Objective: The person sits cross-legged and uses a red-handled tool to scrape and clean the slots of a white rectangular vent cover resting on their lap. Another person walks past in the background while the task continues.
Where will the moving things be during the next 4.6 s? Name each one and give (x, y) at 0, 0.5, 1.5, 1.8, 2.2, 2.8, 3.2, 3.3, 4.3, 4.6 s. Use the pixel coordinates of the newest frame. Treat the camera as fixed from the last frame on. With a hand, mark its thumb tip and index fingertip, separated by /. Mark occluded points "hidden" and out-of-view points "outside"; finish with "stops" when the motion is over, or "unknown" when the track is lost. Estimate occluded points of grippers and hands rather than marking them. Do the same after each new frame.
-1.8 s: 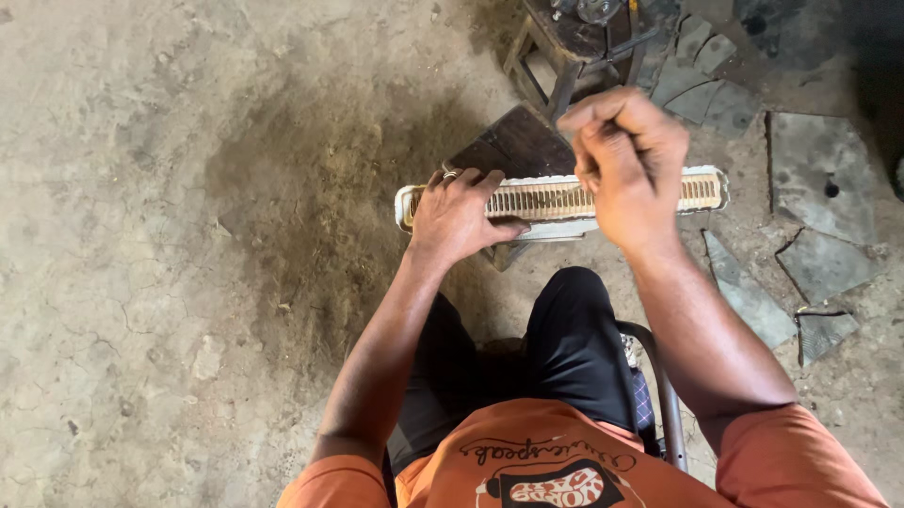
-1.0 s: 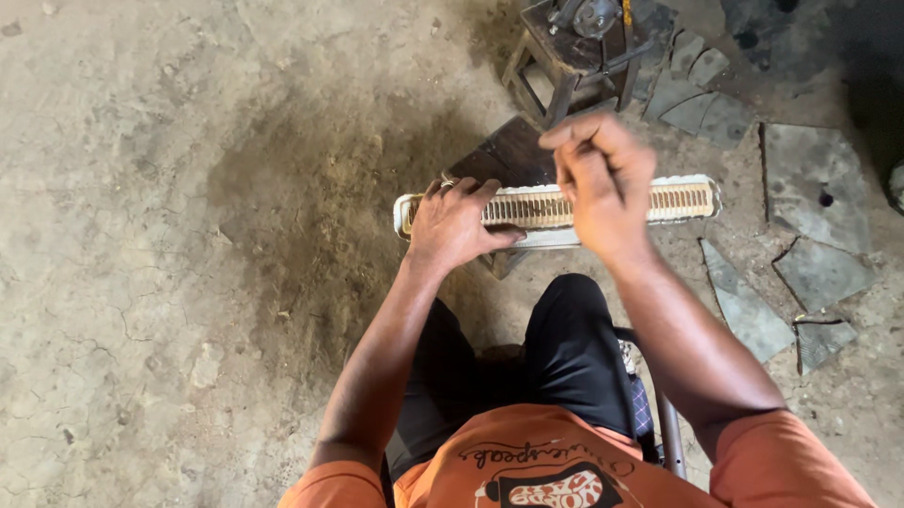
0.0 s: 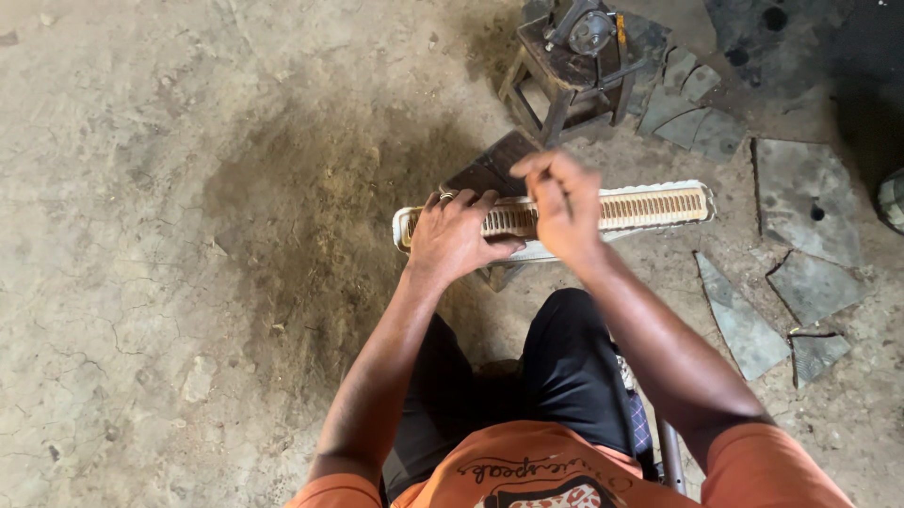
thin metal rod with red ring handle: hidden hidden (597, 156) (586, 158) (601, 157) (632, 156) (734, 115) (728, 116) (698, 115) (581, 166)
right hand: (544, 175)/(520, 170) (554, 182)/(529, 178) (599, 135)/(567, 136) (586, 140)/(556, 137) (522, 188)/(510, 182) (602, 171)/(594, 135) (717, 119)/(684, 105) (704, 119)/(672, 110) (669, 128)/(640, 135) (565, 172)/(552, 175)

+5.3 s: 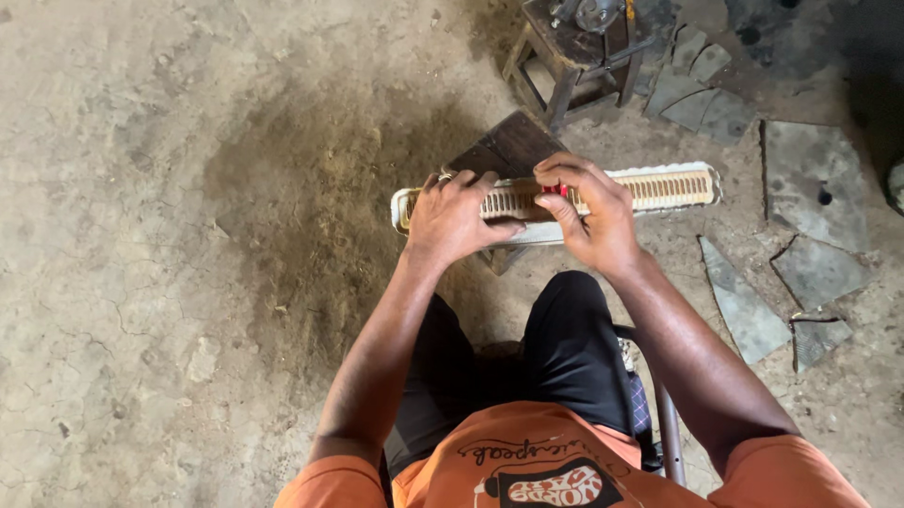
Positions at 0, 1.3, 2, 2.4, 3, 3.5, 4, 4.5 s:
thin metal rod with red ring handle: (555, 189) (531, 203) (571, 172) (533, 202) (586, 177) (568, 185) (534, 206) (577, 153)
right hand: (537, 197)/(544, 179) (520, 216)/(518, 189) (546, 178)/(557, 153) (516, 210)/(514, 188) (568, 183)/(574, 154) (551, 191)/(556, 161) (532, 209)/(522, 184) (556, 171)/(564, 141)

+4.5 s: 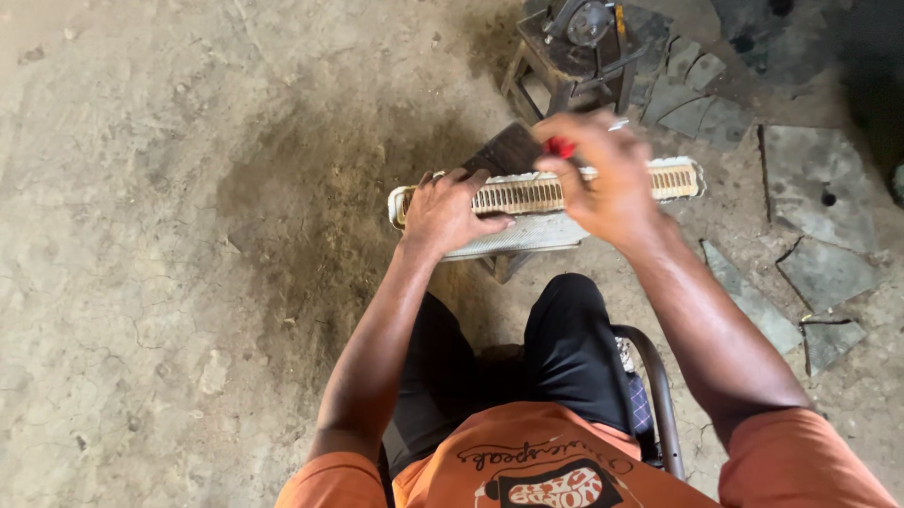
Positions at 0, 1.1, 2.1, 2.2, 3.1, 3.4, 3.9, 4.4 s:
thin metal rod with red ring handle: (559, 148) (515, 152) (499, 158) (510, 148) (510, 157) (517, 181) (503, 192) (480, 67)
left hand: (508, 226)/(485, 177) (535, 172)/(521, 137) (521, 178)/(506, 145) (529, 171)/(518, 140) (529, 177)/(516, 146) (531, 200)/(521, 172) (524, 200)/(513, 179) (514, 103)/(488, 22)
right hand: (542, 167)/(546, 137) (517, 234)/(523, 175) (520, 238)/(520, 175) (517, 237)/(520, 177) (519, 239)/(523, 180) (521, 240)/(521, 176) stops

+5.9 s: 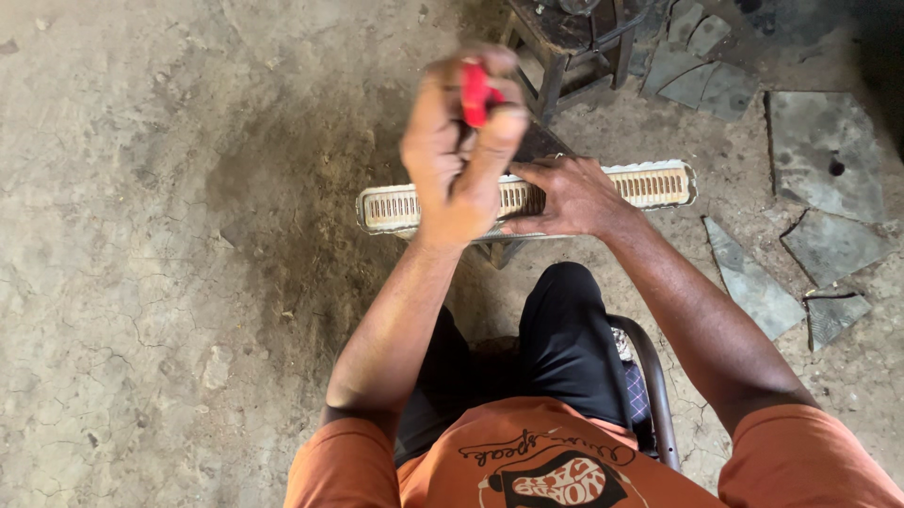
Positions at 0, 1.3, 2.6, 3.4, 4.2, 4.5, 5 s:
thin metal rod with red ring handle: (477, 96) (484, 151) (498, 182) (501, 174) (497, 191) (513, 143) (509, 131)
left hand: (513, 110)/(502, 79) (518, 172)/(504, 145) (517, 198)/(505, 183) (523, 189)/(507, 172) (519, 198)/(507, 182) (550, 160)/(524, 121) (542, 148)/(513, 135)

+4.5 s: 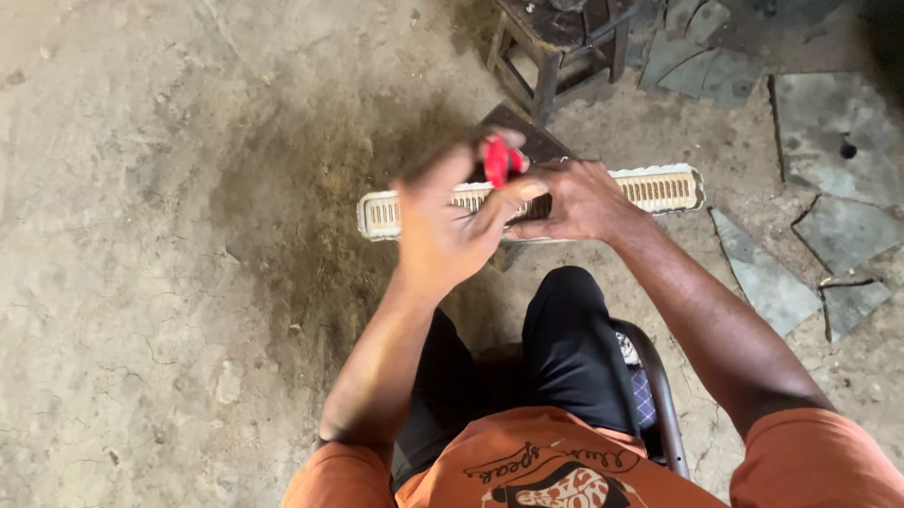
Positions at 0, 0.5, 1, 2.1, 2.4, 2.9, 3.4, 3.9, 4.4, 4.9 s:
thin metal rod with red ring handle: (500, 161) (498, 145) (493, 202) (493, 205) (493, 205) (520, 167) (499, 198) (510, 174) (512, 194) (534, 156)
left hand: (538, 176)/(510, 138) (532, 161)/(503, 148) (514, 216)/(493, 196) (501, 253)/(483, 180) (493, 243)/(477, 186) (501, 242)/(483, 184) (502, 243)/(481, 190) (504, 244)/(487, 185) stops
right hand: (515, 238)/(514, 189) (511, 241)/(513, 187) (509, 246)/(506, 176) (514, 246)/(511, 181) (509, 241)/(499, 156) (501, 190)/(496, 152) (499, 207)/(486, 178) (502, 180)/(493, 130) (510, 202)/(493, 167) (525, 168)/(520, 127)

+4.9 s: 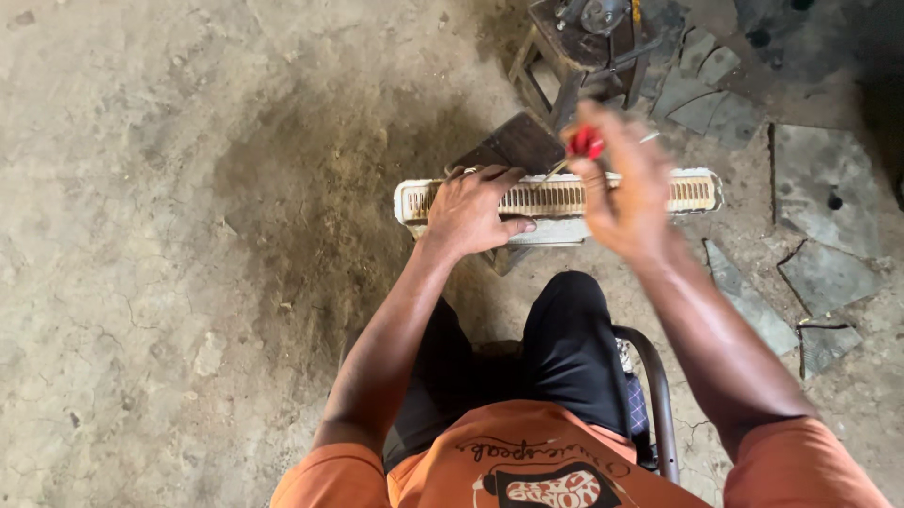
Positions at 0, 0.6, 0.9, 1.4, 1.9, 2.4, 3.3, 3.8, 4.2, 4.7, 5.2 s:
thin metal rod with red ring handle: (583, 144) (553, 178) (540, 196) (592, 142) (539, 198) (589, 144) (549, 177) (570, 169) (595, 162) (541, 191) (665, 56)
left hand: (530, 231)/(522, 172) (530, 232)/(519, 174) (525, 229)/(521, 180) (529, 236)/(523, 176) (527, 231)/(522, 183) (527, 234)/(517, 177) (462, 225)/(425, 171) (469, 231)/(426, 181) (471, 234)/(428, 184) stops
right hand: (572, 155)/(578, 113) (564, 181)/(548, 141) (537, 205)/(534, 168) (580, 156)/(584, 113) (537, 208)/(531, 170) (577, 157)/(593, 107) (543, 189)/(546, 151) (559, 171)/(557, 137) (584, 167)/(576, 132) (532, 200)/(532, 163) (685, 84)/outside

